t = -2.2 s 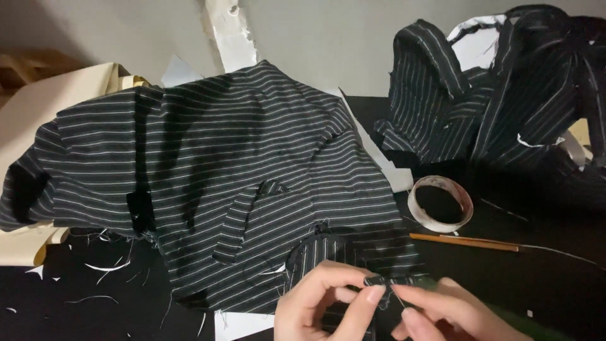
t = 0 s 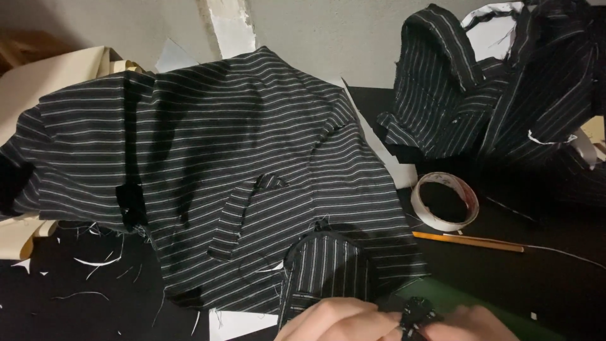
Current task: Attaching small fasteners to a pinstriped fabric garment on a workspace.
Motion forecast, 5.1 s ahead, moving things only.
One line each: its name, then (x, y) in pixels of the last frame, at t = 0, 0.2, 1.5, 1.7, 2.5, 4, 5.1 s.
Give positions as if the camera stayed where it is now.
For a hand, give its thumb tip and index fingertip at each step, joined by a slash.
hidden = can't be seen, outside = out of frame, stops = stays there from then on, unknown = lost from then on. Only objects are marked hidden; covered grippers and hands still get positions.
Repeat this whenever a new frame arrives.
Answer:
small pinstriped fabric bow: (413, 315) (415, 317) (412, 319) (394, 295) (406, 305) (391, 323) (391, 282)
right hand: outside outside (416, 339)/(405, 333) (459, 301)/(420, 286) (430, 308)/(402, 299) outside (466, 277)/(441, 257)

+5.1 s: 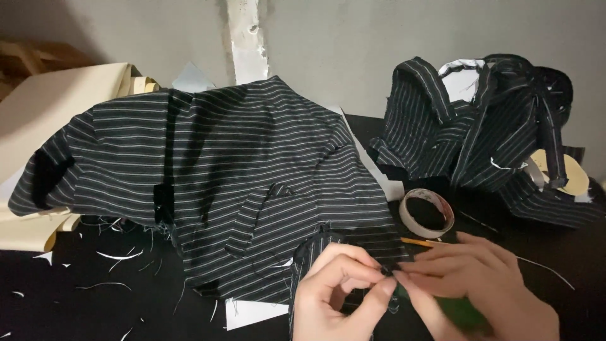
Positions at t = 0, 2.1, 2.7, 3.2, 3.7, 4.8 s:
left hand: (392, 279)/(388, 284) (388, 289)/(386, 284) (385, 278)/(381, 275) (390, 281)/(388, 275) (385, 278)/(383, 274) outside
right hand: (448, 279)/(427, 263) outside (389, 296)/(385, 299) (424, 264)/(413, 264) (460, 241)/(452, 236) outside

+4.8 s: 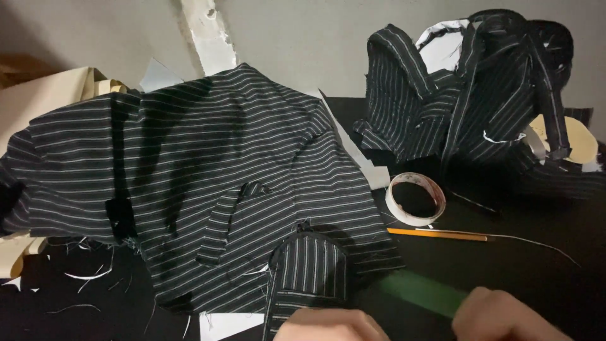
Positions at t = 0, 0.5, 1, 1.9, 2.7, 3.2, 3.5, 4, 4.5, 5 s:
right hand: outside (488, 323)/(501, 332) outside (402, 333)/outside (400, 330)/outside (411, 329)/(392, 334) (401, 325)/(387, 335) (392, 336)/(386, 334) (411, 332)/(398, 330) outside/(394, 330)

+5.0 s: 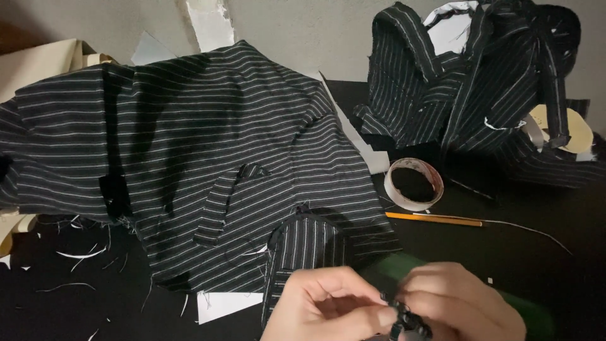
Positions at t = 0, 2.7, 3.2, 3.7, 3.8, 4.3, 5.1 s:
small pinstriped fabric bow: (405, 320) (324, 249) (339, 250) (392, 286) (393, 285) (382, 274) (375, 274)
left hand: (393, 314)/(388, 311) (315, 259)/(315, 260) (331, 258)/(332, 263) (382, 280)/(384, 280) (384, 283)/(384, 285) (374, 275)/(376, 270) (368, 266)/(371, 265)

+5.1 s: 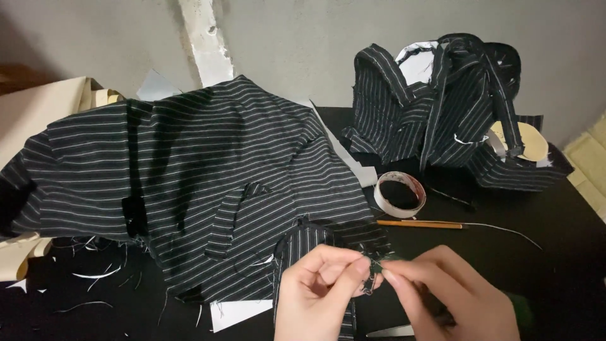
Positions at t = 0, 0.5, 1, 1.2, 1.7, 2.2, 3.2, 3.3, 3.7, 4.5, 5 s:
small pinstriped fabric bow: (373, 267) (372, 267) (378, 273) (383, 273) (394, 271) (404, 285) (397, 304) (397, 304) (396, 302) stops
left hand: (367, 261)/(369, 261) (369, 271)/(366, 271) (371, 277)/(370, 286) (377, 276)/(376, 283) (394, 278)/(386, 284) (402, 293)/(400, 279) (399, 312)/(401, 305) (398, 313)/(398, 308) (397, 312)/(401, 306) (393, 312)/(396, 319) (405, 315)/(403, 302)
right hand: (391, 271)/(383, 270) (396, 273)/(377, 271) (397, 273)/(386, 284) (399, 278)/(393, 295) (396, 280)/(391, 290) (399, 291)/(393, 299) (401, 297)/(396, 314) (400, 297)/(396, 315) (401, 296)/(396, 315) (400, 299)/(394, 316) (397, 292)/(398, 308)

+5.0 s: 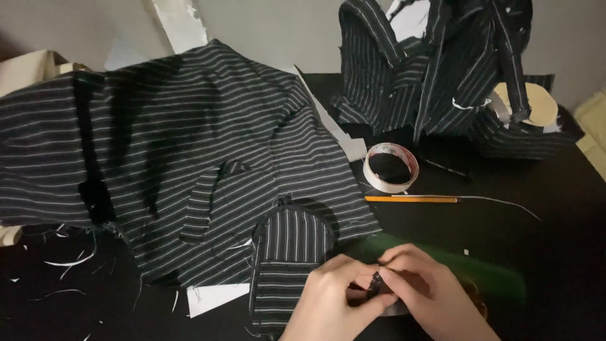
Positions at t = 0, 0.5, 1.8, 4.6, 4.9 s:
small pinstriped fabric bow: (376, 283) (377, 256) (368, 261) (351, 256) (341, 239)
left hand: (389, 296)/(387, 282) (367, 262)/(381, 258) (359, 268)/(362, 265) (341, 260)/(349, 257) (333, 239)/(338, 227)
right hand: (383, 270)/(384, 287) (379, 251)/(373, 267) (395, 189)/(374, 197) unknown

